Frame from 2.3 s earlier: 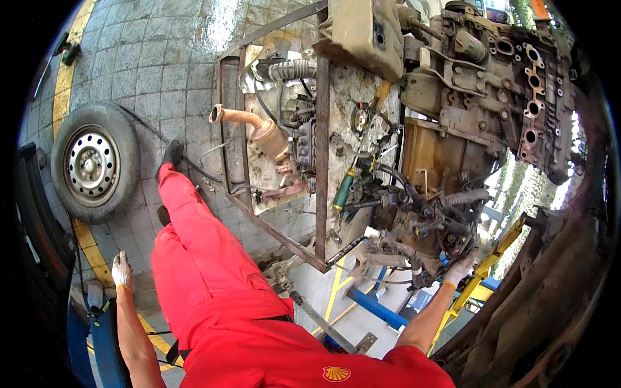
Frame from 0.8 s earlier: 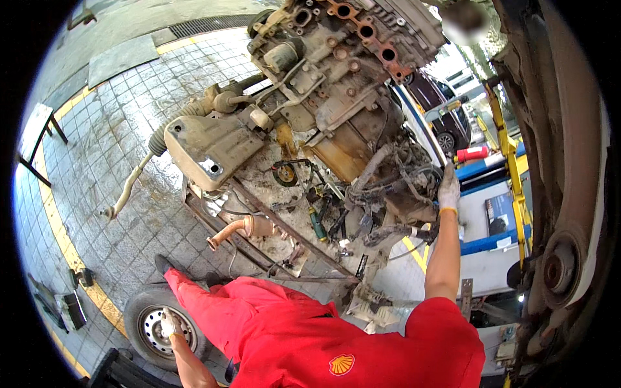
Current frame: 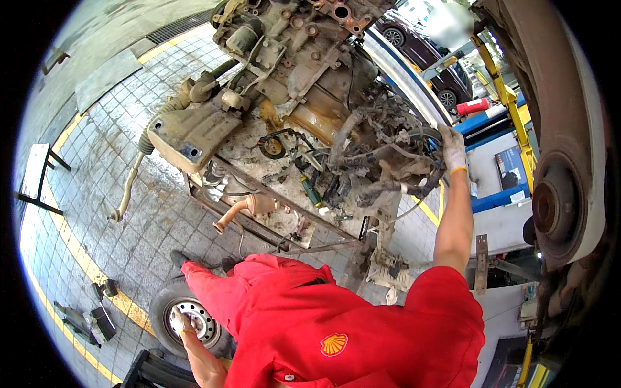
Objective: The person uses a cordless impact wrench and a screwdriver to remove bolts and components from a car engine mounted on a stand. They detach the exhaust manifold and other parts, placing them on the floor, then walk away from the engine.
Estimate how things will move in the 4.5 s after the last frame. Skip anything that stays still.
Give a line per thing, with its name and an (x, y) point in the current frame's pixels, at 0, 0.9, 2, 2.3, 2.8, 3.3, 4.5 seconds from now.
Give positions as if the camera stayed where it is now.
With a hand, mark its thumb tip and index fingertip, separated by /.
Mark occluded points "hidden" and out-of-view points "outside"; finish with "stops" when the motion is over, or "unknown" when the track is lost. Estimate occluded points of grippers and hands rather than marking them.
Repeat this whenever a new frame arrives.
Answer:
left hand: (171, 305)/(179, 306) (169, 300)/(175, 302) (170, 281)/(176, 285) (184, 305)/(185, 307) (188, 306)/(189, 309) (156, 305)/(161, 305) (51, 228)/(55, 237)
right hand: (440, 125)/(436, 132) (398, 99)/(397, 88) (295, 205)/(291, 208) (298, 208)/(287, 213) (290, 219)/(284, 231) (161, 219)/(162, 229) (56, 125)/(57, 130)

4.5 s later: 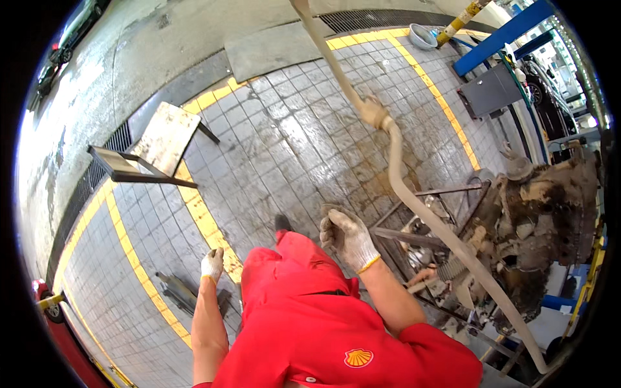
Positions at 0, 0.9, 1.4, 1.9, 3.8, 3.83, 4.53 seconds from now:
left hand: (220, 249)/(221, 253) (209, 118)/(210, 124) (270, 70)/(266, 77) (297, 44)/(292, 49) (334, 87)/(342, 95) (330, 87)/(338, 95) (194, 104)/(202, 113)
right hand: (335, 215)/(327, 214) (313, 125)/(307, 125) (346, 122)/(342, 121) (324, 124)/(323, 121) (249, 35)/(252, 35) (246, 34)/(249, 34) (187, 41)/(189, 45)

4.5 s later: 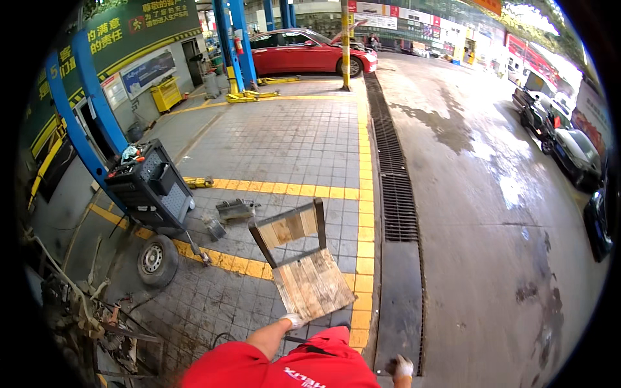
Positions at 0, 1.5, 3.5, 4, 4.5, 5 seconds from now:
dirty white work glove with yellow cuff: hidden hidden (401, 67) (400, 59) (395, 58) (391, 58)
left hand: (306, 320)/(300, 320) (392, 163)/(386, 168) (396, 61)/(395, 64) (395, 52)/(394, 56) (391, 69)/(389, 70) (391, 55)/(390, 57)
right hand: (398, 356)/(395, 355) (455, 211)/(455, 213) (401, 57)/(399, 59) (421, 60)/(418, 60) (418, 67)/(417, 69) (409, 62)/(409, 63)

